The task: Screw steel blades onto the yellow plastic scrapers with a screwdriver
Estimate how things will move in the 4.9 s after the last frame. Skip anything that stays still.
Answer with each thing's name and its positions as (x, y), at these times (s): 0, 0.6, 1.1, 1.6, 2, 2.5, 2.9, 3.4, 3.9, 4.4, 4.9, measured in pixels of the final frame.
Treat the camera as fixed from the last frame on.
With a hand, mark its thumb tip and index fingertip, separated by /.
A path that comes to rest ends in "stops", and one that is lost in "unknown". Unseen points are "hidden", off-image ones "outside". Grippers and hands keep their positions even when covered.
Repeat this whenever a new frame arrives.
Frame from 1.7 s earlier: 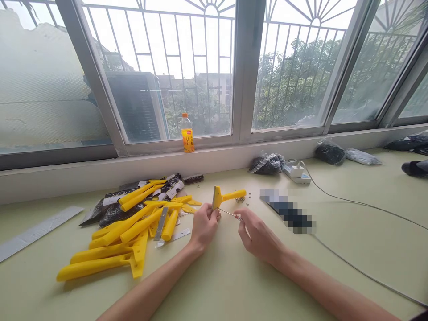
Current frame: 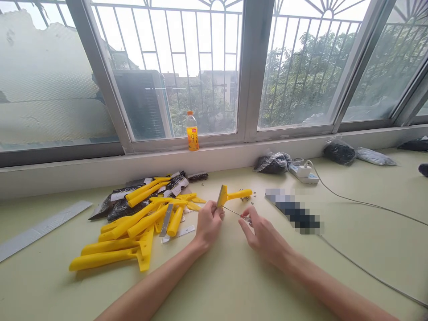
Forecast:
yellow scraper with fitted blade: (230, 196) (229, 195) (228, 188) (225, 189) (229, 192) (231, 190) (227, 190) (230, 188) (226, 190) (222, 188) (223, 187)
small screwdriver: (240, 216) (239, 215) (237, 215) (236, 214) (235, 216) (240, 213) (236, 213) (241, 211) (234, 213) (230, 207) (232, 205)
left hand: (223, 207)/(222, 210) (222, 206)/(223, 208) (220, 204)/(221, 205) (220, 202)/(219, 204) (223, 204)/(222, 207) (223, 206)/(225, 207) (223, 203)/(221, 207) (226, 206)/(222, 210) (223, 202)/(219, 207) (219, 199)/(214, 205) (221, 200)/(216, 204)
right hand: (243, 218)/(249, 225) (242, 219)/(246, 228) (237, 215)/(242, 227) (236, 216)/(236, 221) (241, 221)/(242, 232) (240, 208)/(246, 218) (239, 216)/(242, 226) (240, 209)/(250, 220) (236, 215)/(236, 221) (231, 210)/(234, 220) (233, 199)/(231, 214)

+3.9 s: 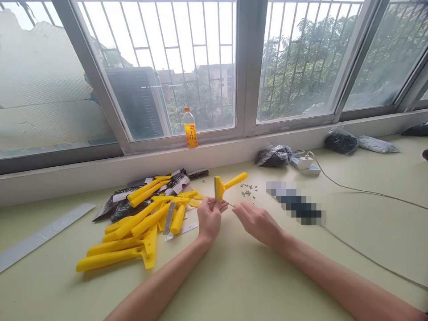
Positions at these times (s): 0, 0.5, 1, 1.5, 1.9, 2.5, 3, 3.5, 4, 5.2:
yellow scraper with fitted blade: (227, 185) (222, 184) (223, 183) (225, 186) (225, 183) (215, 182) (217, 181) (148, 156) (138, 181) (160, 173)
small screwdriver: (235, 208) (231, 203) (233, 201) (230, 203) (235, 200) (240, 197) (242, 196) (241, 198) (241, 198) (250, 196)
yellow plastic scraper body: (152, 219) (152, 219) (152, 219) (152, 219) (152, 219) (152, 219) (152, 219) (152, 219) (152, 219) (235, 229)
left hand: (223, 198)/(220, 203) (220, 195)/(215, 201) (221, 196)/(217, 200) (222, 197)/(217, 202) (220, 199)/(218, 202) (212, 196)/(207, 199) (213, 197)/(213, 195) (136, 160)/(138, 156) (168, 171)/(158, 170) (233, 219)/(239, 228)
right hand: (238, 210)/(237, 216) (232, 205)/(236, 215) (233, 195)/(232, 209) (231, 205)/(244, 215) (232, 194)/(240, 208) (241, 193)/(244, 205) (243, 193)/(246, 203) (241, 195)/(244, 206) stops

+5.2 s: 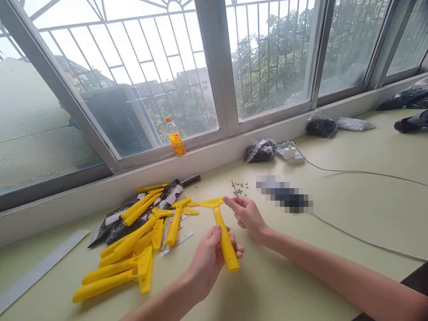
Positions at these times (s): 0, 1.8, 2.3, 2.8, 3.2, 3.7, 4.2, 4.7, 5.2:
small screwdriver: (238, 197) (238, 202) (238, 201) (233, 205) (231, 212) (233, 225) (236, 230) (236, 245) (244, 245)
yellow plastic scraper body: (223, 234) (257, 235) (258, 233) (261, 237) (261, 240) (253, 249) (256, 255) (246, 247) (245, 248)
yellow plastic clamp plate: (191, 211) (196, 201) (224, 239) stops
steel blade: (166, 234) hidden hidden (185, 240) (205, 228) (217, 230) (219, 229) (222, 256) (228, 260)
left hand: (223, 223)/(229, 231) (194, 203)/(200, 200) (196, 238)/(198, 236) (185, 238)/(179, 239) (210, 221)/(207, 223) (219, 232)/(220, 231) (218, 234)/(216, 233) (219, 248)/(219, 250) (221, 250)/(218, 253)
right hand: (226, 199)/(232, 209) (235, 207)/(238, 215) (235, 205)/(238, 213) (233, 211)/(235, 218) (230, 214)/(229, 221) (228, 231)/(224, 233) (231, 237)/(228, 233) (239, 256)/(226, 249) (243, 256)/(226, 248)

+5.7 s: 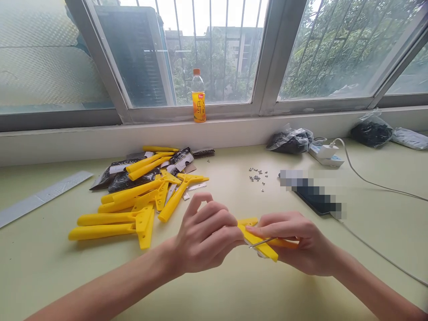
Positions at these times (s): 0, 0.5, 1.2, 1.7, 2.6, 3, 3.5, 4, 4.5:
small screwdriver: (271, 240) (269, 238) (281, 252) (289, 265) (254, 232) (251, 218) (251, 213) (263, 212) (255, 216)
yellow plastic scraper body: (277, 243) (277, 242) (288, 252) (289, 259) (290, 275) (279, 279) (283, 277) (272, 271) (267, 265)
yellow plastic clamp plate: (248, 222) (248, 222) (248, 222) (248, 222) (248, 222) (248, 222) (248, 222) (246, 223) (245, 210)
steel blade: (258, 251) (256, 248) (270, 270) (281, 298) (233, 242) (226, 245) (229, 246) (222, 237) (218, 233)
left hand: (243, 236)/(241, 237) (241, 235)/(243, 239) (245, 254)/(245, 262) (256, 273)/(271, 304) (250, 243)/(244, 243) (243, 241)/(236, 241) (242, 245)/(248, 257) (234, 241)/(241, 249) (230, 229)/(235, 243)
right hand: (266, 251)/(249, 233) (264, 251)/(245, 233) (271, 269)/(258, 252) (278, 287)/(257, 263) (251, 254)/(248, 258) (239, 232)/(245, 238) (240, 225)/(251, 233) (252, 225)/(252, 215) (251, 219)/(250, 222)

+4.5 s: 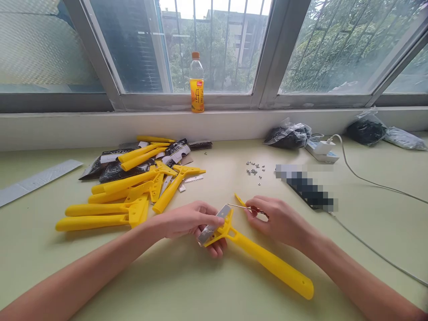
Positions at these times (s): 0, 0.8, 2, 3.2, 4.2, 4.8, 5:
small screwdriver: (251, 209) (255, 198) (246, 202) (294, 240) hidden (331, 283) (342, 300)
yellow plastic scraper body: (262, 256) (262, 257) (263, 264) (264, 235) (271, 246) (267, 244) (266, 243)
yellow plastic clamp plate: (241, 202) (244, 206) (210, 233) (245, 240) (248, 269) (250, 272) (251, 274)
steel blade: (214, 225) (215, 226) (210, 227) hidden (267, 294) (269, 291) (275, 293)
left hand: (227, 221)/(231, 235) (227, 221)/(230, 236) (228, 232)/(231, 239) (244, 254)/(245, 250) (246, 288)/(237, 301) (261, 314)/(271, 274) (262, 315)/(269, 272)
right hand: (248, 212)/(246, 215) (251, 201)/(254, 209) (235, 203)/(246, 215) (262, 240)/(258, 237) (283, 302)/(276, 300) (293, 288)/(279, 281) (291, 285)/(281, 278)

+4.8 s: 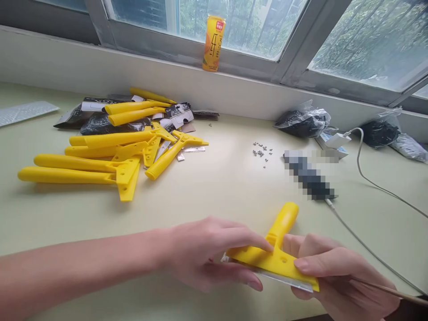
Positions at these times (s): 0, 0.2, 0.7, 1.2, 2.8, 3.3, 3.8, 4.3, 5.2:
small screwdriver: (374, 286) (380, 304) (382, 300) (384, 297) hidden hidden (370, 278) (263, 176) (266, 183)
yellow plastic scraper body: (280, 228) (277, 227) (278, 225) (285, 226) (290, 227) (290, 227) (294, 228) (276, 220) (284, 225)
yellow plastic clamp plate: (273, 262) (273, 264) (275, 257) (289, 256) (296, 253) (298, 255) (290, 242) (243, 209) (243, 210)
steel blade: (276, 276) (282, 279) (278, 271) (289, 267) (300, 268) (304, 271) (295, 253) (238, 198) (237, 200)
left hand: (259, 295)/(276, 258) (261, 296)/(274, 256) (264, 298)/(270, 251) (254, 279)/(284, 249) (243, 245)/(250, 252) (255, 272)/(253, 263) (253, 254)/(261, 243) (246, 199)/(256, 220) (246, 198)/(255, 222)
right hand: (309, 279)/(300, 273) (300, 272)/(299, 268) (299, 268)/(291, 255) (309, 263)/(310, 251) unknown

